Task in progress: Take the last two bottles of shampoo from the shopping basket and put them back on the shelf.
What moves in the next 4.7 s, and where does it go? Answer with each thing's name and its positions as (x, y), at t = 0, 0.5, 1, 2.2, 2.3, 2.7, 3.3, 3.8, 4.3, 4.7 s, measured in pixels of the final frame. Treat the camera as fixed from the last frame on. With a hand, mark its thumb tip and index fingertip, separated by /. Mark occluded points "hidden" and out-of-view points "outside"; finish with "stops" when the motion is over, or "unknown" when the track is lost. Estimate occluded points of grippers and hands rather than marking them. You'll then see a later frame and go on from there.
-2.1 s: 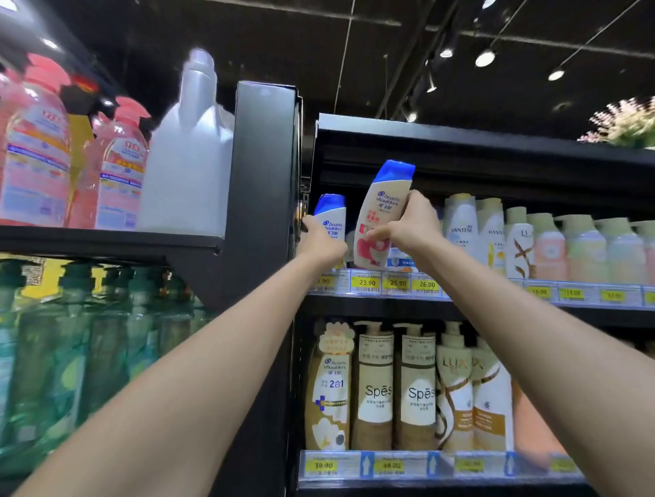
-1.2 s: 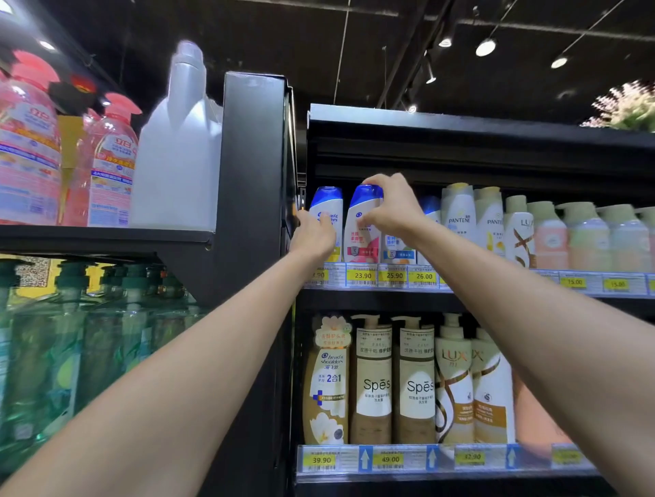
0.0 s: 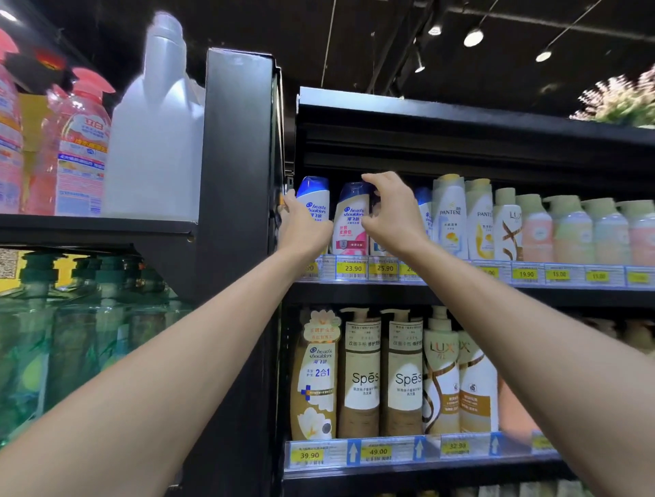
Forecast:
left hand: (329, 222)/(297, 190) (341, 229)/(330, 175) (439, 213)/(432, 180) (427, 207)/(414, 185) (424, 206)/(414, 184) (421, 206)/(419, 180) (395, 214)/(388, 177) (383, 204)/(379, 169) (373, 216)/(356, 179) (365, 207)/(353, 181)
right hand: (371, 215)/(366, 173) (472, 230)/(487, 189) (509, 226)/(517, 184) (446, 206)/(445, 179) (445, 205)/(446, 176) (450, 204)/(452, 168) (507, 211)/(499, 184) (508, 205)/(512, 166) (440, 233)/(437, 200) (431, 242)/(429, 211)

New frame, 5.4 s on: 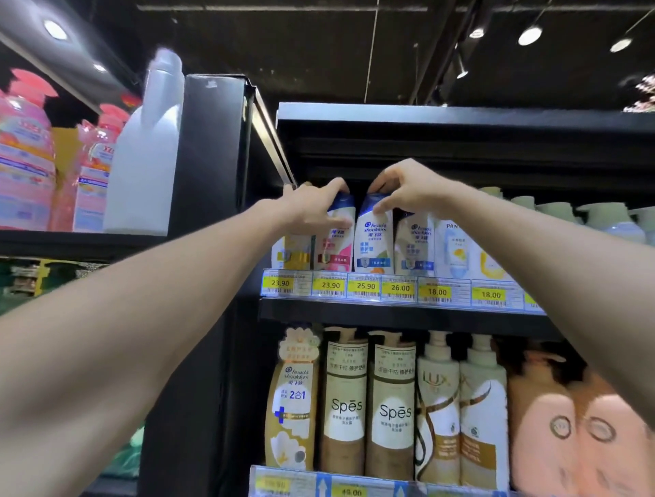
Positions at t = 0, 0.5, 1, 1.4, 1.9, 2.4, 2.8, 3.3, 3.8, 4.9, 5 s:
left hand: (352, 220)/(345, 193) (347, 207)/(340, 190) (347, 225)/(345, 184) (352, 247)/(342, 198) (453, 473)/(422, 398) outside/(460, 444) (453, 424)/(433, 368) (451, 411)/(437, 369) (554, 424)/(525, 382) (546, 452)/(550, 429) (546, 464)/(546, 438)
right hand: (376, 210)/(371, 192) (374, 203)/(370, 193) (385, 220)/(376, 191) (415, 251)/(418, 210) (557, 486)/(558, 424) outside/(589, 441) (490, 406)/(517, 352) (481, 394)/(498, 382) outside (623, 454)/(636, 399) (621, 469)/(632, 408)

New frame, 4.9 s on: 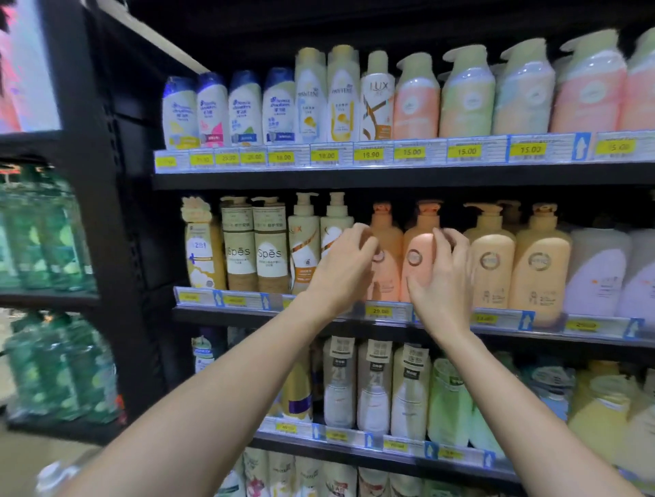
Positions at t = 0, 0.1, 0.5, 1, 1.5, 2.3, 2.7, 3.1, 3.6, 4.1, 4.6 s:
left hand: (360, 272)/(364, 256) (352, 277)/(355, 261) (221, 324)/(215, 301) (168, 428)/(172, 382) (186, 462)/(188, 410) outside/(220, 461) (233, 489)/(217, 448) (244, 484)/(212, 443) (244, 479)/(217, 448) stops
right hand: (415, 271)/(436, 232) (403, 278)/(421, 237) (291, 340)/(304, 296) (246, 460)/(274, 396) (271, 488)/(299, 419) outside/(258, 478) (243, 479)/(250, 445) (252, 462)/(246, 431) (255, 463)/(245, 438) (272, 465)/(279, 435) (269, 467)/(280, 438)

